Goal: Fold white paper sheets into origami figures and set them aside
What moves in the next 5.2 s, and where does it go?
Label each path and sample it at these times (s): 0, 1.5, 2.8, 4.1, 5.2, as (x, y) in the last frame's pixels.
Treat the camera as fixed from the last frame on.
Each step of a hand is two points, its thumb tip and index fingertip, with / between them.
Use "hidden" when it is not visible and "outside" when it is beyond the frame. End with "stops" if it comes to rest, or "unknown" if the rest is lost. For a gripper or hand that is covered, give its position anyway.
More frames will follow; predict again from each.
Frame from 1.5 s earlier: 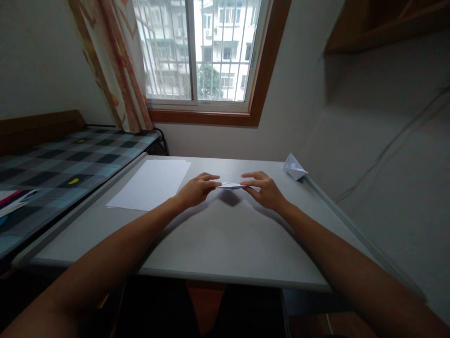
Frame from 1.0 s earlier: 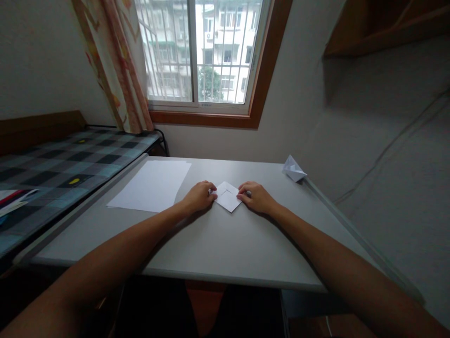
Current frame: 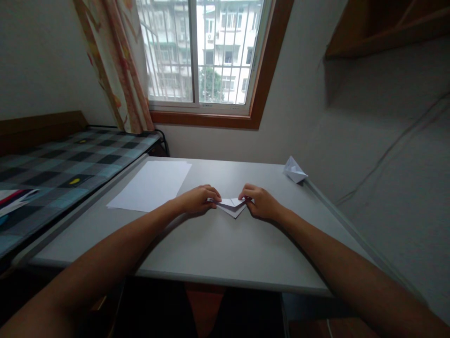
white origami paper boat: (232, 206) (235, 198) (223, 187) (224, 184) (233, 208)
left hand: (216, 207)/(223, 204) (227, 191)/(226, 194) (226, 183)/(225, 185) (227, 188)/(226, 189) (232, 209)/(228, 212)
right hand: (249, 202)/(240, 202) (242, 191)/(244, 196) (233, 188)/(232, 195) (239, 195)/(237, 202) (233, 193)/(234, 198)

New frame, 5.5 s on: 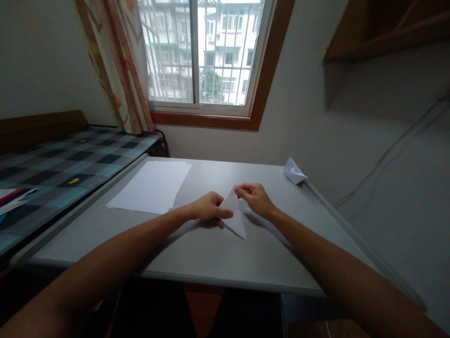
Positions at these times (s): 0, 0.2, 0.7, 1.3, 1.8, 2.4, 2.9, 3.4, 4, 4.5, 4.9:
white origami paper boat: (234, 213) (234, 212) (235, 213) (232, 198) (234, 186) (229, 191) (228, 192) (232, 193) (230, 192) stops
left hand: (233, 215)/(228, 217) (234, 216)/(229, 218) (235, 211)/(231, 216) (231, 192)/(228, 203) (224, 186)/(221, 175) (232, 192)/(230, 177) (225, 186)/(232, 180) (220, 183)/(230, 178) (228, 194)/(225, 173) (228, 189)/(224, 189) (223, 181)/(223, 186)
right hand: (234, 189)/(234, 195) (234, 188)/(234, 194) (237, 185)/(236, 190) (234, 191)/(235, 198) (239, 186)/(239, 191) (230, 195)/(231, 191) (233, 192)/(233, 188) (241, 185)/(234, 183) (234, 192)/(235, 182) (230, 194)/(229, 192) (229, 197)/(228, 196)

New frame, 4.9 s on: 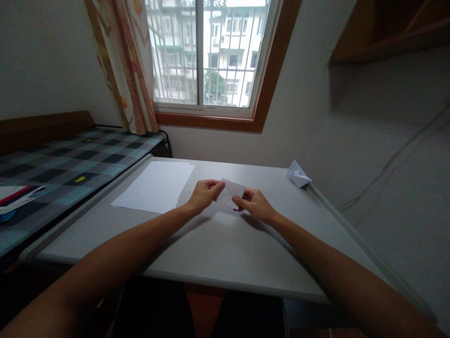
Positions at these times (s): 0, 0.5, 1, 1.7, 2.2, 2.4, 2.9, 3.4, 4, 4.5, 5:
white origami paper boat: (231, 193) (230, 193) (229, 193) (230, 188) (231, 189) (229, 188) (235, 193) (232, 200) (232, 211) (236, 209) (236, 192)
left hand: (227, 183)/(226, 187) (227, 183)/(226, 189) (229, 186)/(227, 191) (233, 195)/(232, 198) (233, 197)/(232, 200) (232, 195)/(229, 199) (230, 193)/(226, 201) (228, 190)/(226, 196) (232, 193)/(228, 200) (235, 201)/(223, 209) (237, 198)/(232, 200)
right hand: (232, 199)/(231, 198) (231, 203)/(232, 204) (231, 205)/(232, 208) (231, 202)/(230, 204) (232, 201)/(233, 204) (231, 200)/(231, 203) (237, 197)/(237, 201) (236, 197)/(236, 200) (234, 197)/(236, 200) (236, 192)/(238, 196) (244, 183)/(242, 187)

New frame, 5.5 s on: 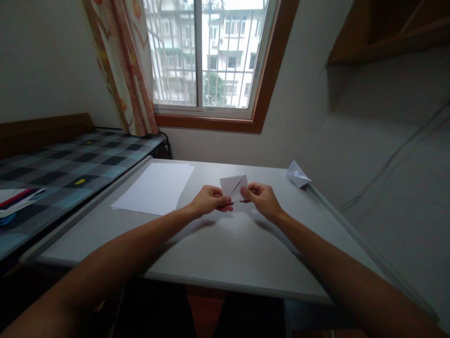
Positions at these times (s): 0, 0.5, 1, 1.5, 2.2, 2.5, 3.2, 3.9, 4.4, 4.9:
white origami paper boat: (234, 189) (233, 201) (235, 191) (236, 182) (233, 196) (235, 196) (236, 197) (237, 185) (238, 188) (237, 194)
left hand: (236, 201)/(231, 203) (236, 193)/(235, 193) (223, 180)/(222, 181) (212, 172)/(209, 175) (228, 206)/(229, 193) (229, 203)/(227, 203) (230, 202)/(233, 204) (231, 199)/(230, 176) (235, 200)/(235, 185) (235, 195)/(235, 187)
right hand: (242, 189)/(242, 192) (237, 196)/(235, 199) (248, 182)/(244, 183) (258, 177)/(257, 179) (246, 190)/(242, 187) (239, 199)/(238, 185) (242, 201)/(240, 200) (243, 190)/(239, 188) (236, 194)/(234, 197) (233, 200)/(230, 191)

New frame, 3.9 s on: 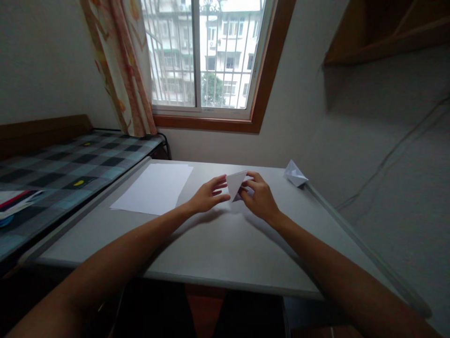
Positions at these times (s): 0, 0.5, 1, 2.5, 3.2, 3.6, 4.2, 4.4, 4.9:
white origami paper boat: (236, 185) (236, 187) (235, 194) (229, 194) (236, 201) (237, 199) (237, 196) (238, 194) (233, 187)
left hand: (230, 199)/(229, 176) (233, 199)/(234, 184) (234, 195)/(234, 186) (228, 187)/(224, 190) (225, 181)/(224, 191) (225, 181)/(224, 190) (233, 195)/(227, 202) (234, 198)/(231, 205) (232, 192)/(228, 200)
right hand: (241, 189)/(237, 187) (234, 193)/(233, 196) (231, 199)/(228, 190) (231, 195)/(233, 196) (233, 198)/(240, 202) (232, 207)/(232, 208) (232, 208)/(232, 208) (232, 206)/(232, 205) (234, 212)/(233, 208)

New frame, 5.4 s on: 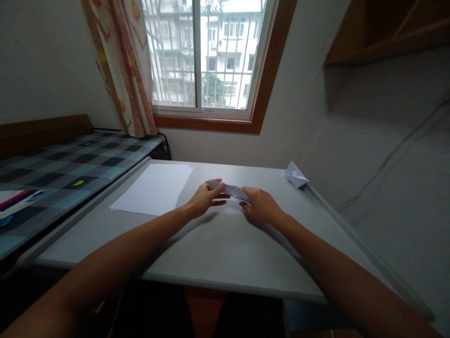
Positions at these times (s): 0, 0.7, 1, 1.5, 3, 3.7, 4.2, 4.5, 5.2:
white origami paper boat: (231, 192) (233, 199) (234, 200) (235, 196) (227, 206) (230, 198) (230, 190) stops
left hand: (225, 184)/(223, 181) (227, 205)/(230, 192) (231, 206)/(233, 194) (229, 198)/(227, 200) (234, 209)/(229, 214) (229, 213)/(228, 211) (230, 206)/(229, 207) (226, 209)/(226, 212) (220, 202)/(220, 189)
right hand: (243, 204)/(240, 198) (242, 200)/(241, 201) (244, 200)/(248, 205) (242, 194)/(238, 204) (234, 197)/(234, 202) (245, 181)/(243, 190) (233, 194)/(234, 200) (244, 184)/(245, 191) (249, 181)/(249, 175)

